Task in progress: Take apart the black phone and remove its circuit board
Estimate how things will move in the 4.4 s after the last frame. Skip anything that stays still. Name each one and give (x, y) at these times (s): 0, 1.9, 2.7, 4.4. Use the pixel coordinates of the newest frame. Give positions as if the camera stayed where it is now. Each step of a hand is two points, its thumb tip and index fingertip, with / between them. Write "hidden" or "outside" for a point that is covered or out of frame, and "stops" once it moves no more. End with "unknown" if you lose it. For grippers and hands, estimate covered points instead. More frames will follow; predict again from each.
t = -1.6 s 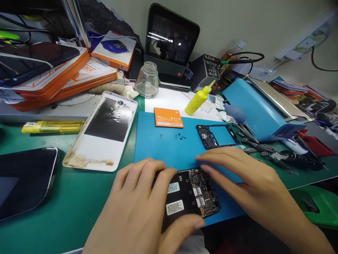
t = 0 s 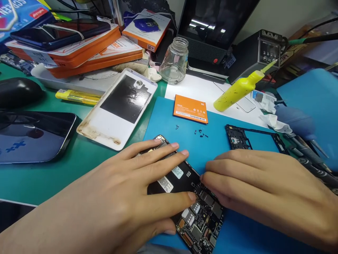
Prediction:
black phone body: (177, 189) (176, 189) (178, 199) (197, 211)
phone circuit board: (202, 219) (203, 216) (210, 220) (209, 177)
left hand: (176, 211)/(196, 195) (177, 206)/(196, 189) (183, 213)/(187, 176) (183, 186)/(183, 180)

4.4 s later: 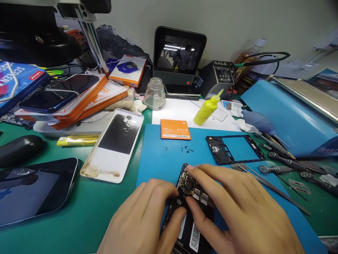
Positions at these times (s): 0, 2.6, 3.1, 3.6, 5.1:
black phone body: (189, 222) (194, 217) (194, 218) (191, 218) (196, 216)
left hand: (176, 202)/(175, 197) (190, 196)/(173, 200) (188, 191)/(173, 199) (177, 197)/(167, 201) (171, 193)/(171, 190)
right hand: (193, 192)/(187, 169) (239, 190)/(230, 183) unknown

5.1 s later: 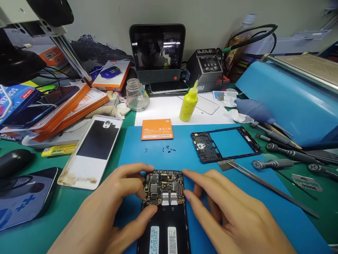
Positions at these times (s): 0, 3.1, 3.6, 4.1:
phone circuit board: (165, 188) hidden hidden (180, 203)
left hand: (145, 196)/(141, 193) (161, 183)/(171, 175) unknown

